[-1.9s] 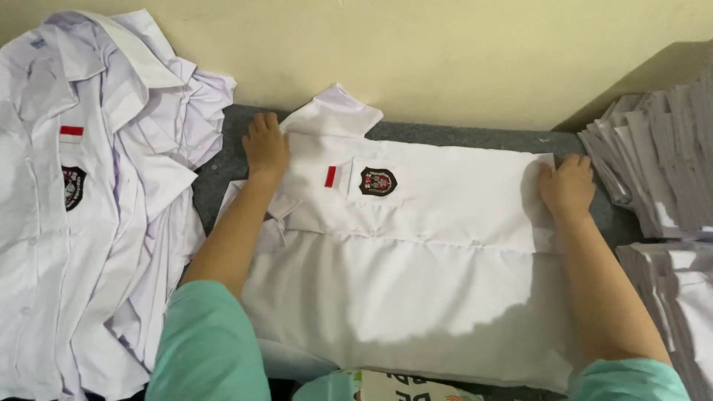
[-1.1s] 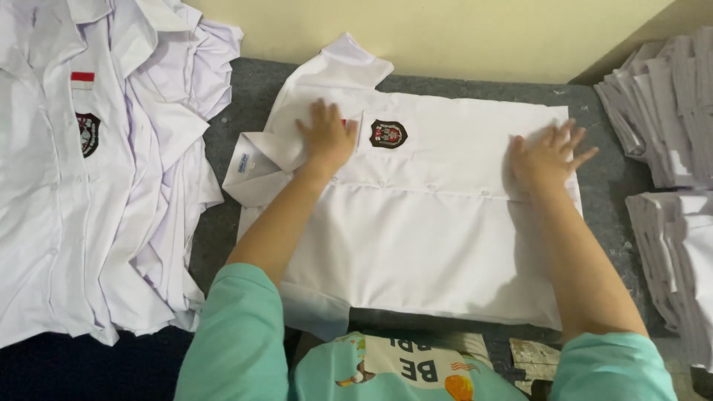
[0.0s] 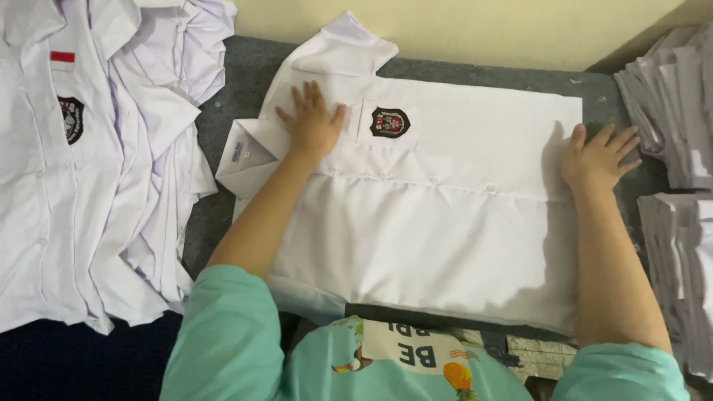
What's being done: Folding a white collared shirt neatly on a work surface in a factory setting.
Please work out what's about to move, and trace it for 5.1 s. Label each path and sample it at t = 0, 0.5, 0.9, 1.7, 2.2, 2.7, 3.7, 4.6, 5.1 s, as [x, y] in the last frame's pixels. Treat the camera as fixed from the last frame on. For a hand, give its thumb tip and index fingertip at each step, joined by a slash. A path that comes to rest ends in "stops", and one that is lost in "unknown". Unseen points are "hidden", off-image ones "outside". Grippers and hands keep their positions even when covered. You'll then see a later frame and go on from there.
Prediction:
white collared shirt with badge and red flag patch: [410, 185] [410, 185] [410, 185] [410, 185] [401, 184] [400, 189] [398, 191] [402, 195] [366, 327]
left hand: [342, 105]/[311, 83] [379, 234]/[376, 196] [283, 222]/[264, 195] [278, 247]/[252, 219] [239, 203]/[227, 202] [227, 204]/[224, 207] [227, 246]/[220, 263] [215, 268]/[226, 279] [128, 290]/[135, 282]
right hand: [584, 127]/[616, 127] [420, 240]/[426, 205] [547, 249]/[570, 228] [429, 252]/[454, 220] [575, 275]/[593, 260] [581, 290]/[585, 294] [584, 329]/[594, 335] unknown

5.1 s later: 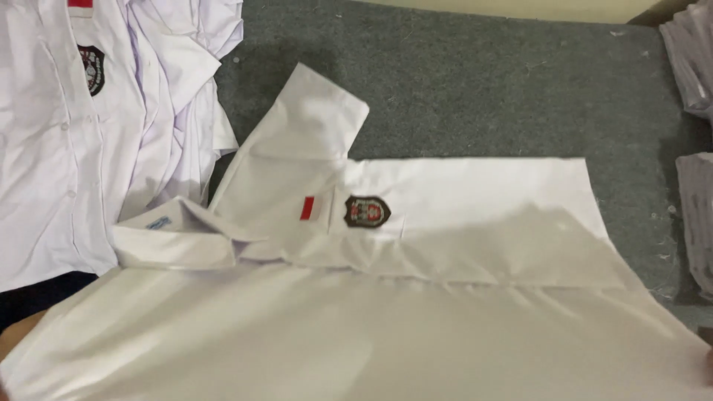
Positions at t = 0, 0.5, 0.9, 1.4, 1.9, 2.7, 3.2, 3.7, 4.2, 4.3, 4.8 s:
white collared shirt with badge and red flag patch: [390, 281] [454, 84] [438, 120] [447, 111] [439, 136] [451, 162] [461, 165] [447, 142] [443, 135] [443, 133] [449, 139]
left hand: [160, 233]/[166, 226] outside [244, 163]/[232, 147] [236, 128]/[232, 131] [259, 212]/[234, 173] [326, 41]/[300, 29] [340, 12]/[321, 32] outside [265, 166]/[258, 185] [275, 177]/[260, 203] [273, 183]/[268, 176]

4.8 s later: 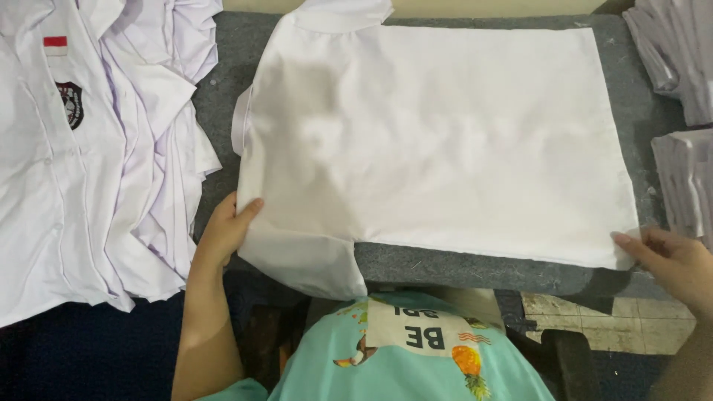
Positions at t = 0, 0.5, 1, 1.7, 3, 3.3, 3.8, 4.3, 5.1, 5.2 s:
white collared shirt with badge and red flag patch: [428, 139] [423, 138] [423, 138] [420, 142] [409, 142] [406, 140] [406, 140] [412, 140] [404, 147] [402, 146]
left hand: [258, 196]/[254, 191] [262, 184]/[258, 190] [372, 178]/[358, 144] [562, 270]/[588, 246] [522, 137]/[517, 132] [506, 146]/[506, 113] [520, 150]/[543, 144] [604, 131]/[604, 116] [605, 84]/[584, 52] [608, 78]/[586, 44]
right hand: [616, 237]/[622, 262] [644, 149]/[596, 186] [654, 164]/[599, 181] [615, 125]/[591, 130] [586, 140]/[600, 124] [598, 139]/[606, 125] [590, 156]/[584, 147] [623, 181]/[617, 181] [623, 244]/[610, 248] [623, 242]/[610, 250]

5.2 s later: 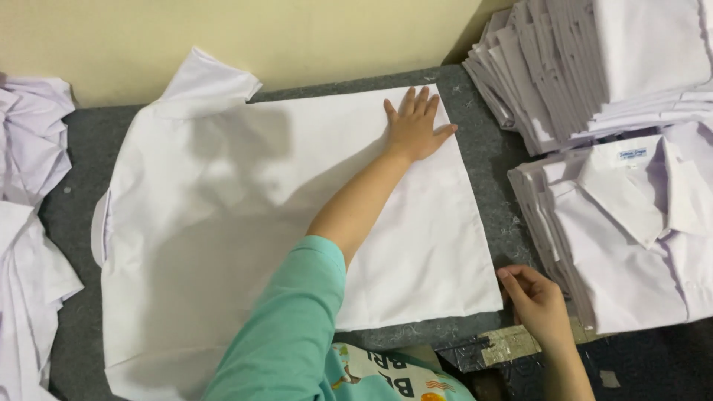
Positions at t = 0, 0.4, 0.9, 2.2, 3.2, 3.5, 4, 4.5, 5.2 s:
white collared shirt with badge and red flag patch: [293, 214] [297, 213] [299, 215] [298, 219] [307, 212] [300, 216] [301, 212] [300, 217] [310, 238]
left hand: [456, 125]/[436, 95] [445, 120]/[441, 104] [234, 232]/[218, 200] [111, 338]/[114, 368] [127, 348]/[134, 350] [127, 347]/[139, 354] [113, 337]/[126, 338] [122, 345]/[134, 354] outside/[172, 390]
right hand: [504, 274]/[497, 282] [500, 271]/[500, 287] [466, 259]/[466, 243] [464, 260]/[463, 257] [297, 313]/[289, 293] [287, 305]/[288, 304] [526, 244]/[519, 231] [487, 294]/[508, 324] [524, 346]/[506, 311]

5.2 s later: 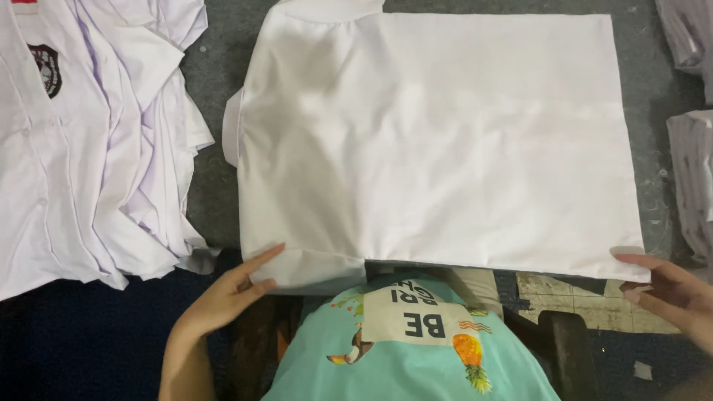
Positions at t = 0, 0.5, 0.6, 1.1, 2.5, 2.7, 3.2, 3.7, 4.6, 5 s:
white collared shirt with badge and red flag patch: [429, 138] [425, 136] [426, 124] [430, 95] [425, 106] [426, 109] [425, 113] [427, 111] stops
left hand: [269, 278]/[280, 246] [246, 250]/[266, 243] [239, 192]/[259, 179] [234, 94]/[228, 85] [228, 142]/[236, 146] [232, 153]/[239, 160] [239, 171]/[241, 175] [245, 171]/[241, 171] [386, 213]/[391, 175] [387, 212]/[390, 177]
right hand: [628, 292]/[613, 257] [651, 249]/[644, 239] [666, 205]/[659, 193] [635, 131]/[632, 136] [631, 163]/[639, 172] [637, 173]/[641, 183] [628, 186]/[633, 197] [617, 179]/[629, 187] [405, 221]/[396, 188] [410, 223]/[403, 189]

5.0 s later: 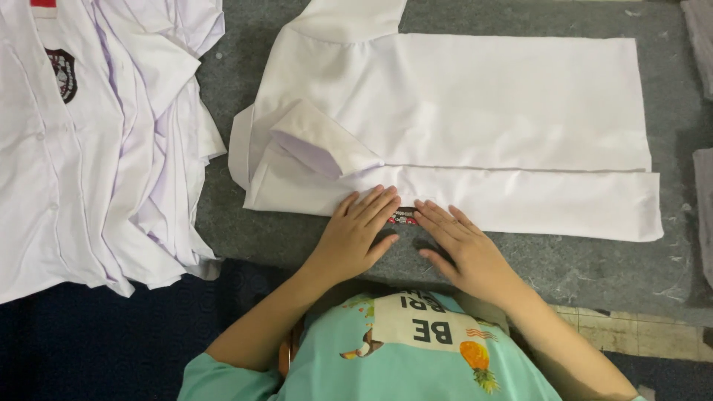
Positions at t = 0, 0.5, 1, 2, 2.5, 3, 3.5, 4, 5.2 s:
white collared shirt with badge and red flag patch: [443, 134] [442, 135] [449, 136] [445, 134] [445, 134] [441, 133] [448, 136] [445, 137] [440, 151]
left hand: [397, 236]/[401, 201] [314, 147]/[306, 102] [354, 127]/[342, 89] [268, 179]/[257, 192] [249, 181]/[238, 205] [325, 179]/[310, 144] [265, 178]/[254, 159] [251, 189]/[243, 213] [393, 223]/[391, 187]
right hand: [420, 251]/[415, 216] [526, 211]/[520, 188] [468, 199]/[462, 178] [346, 79]/[367, 79] [350, 78]/[370, 75] [474, 186]/[479, 144] [651, 188]/[680, 181] [643, 217]/[649, 251] [395, 253]/[399, 208]

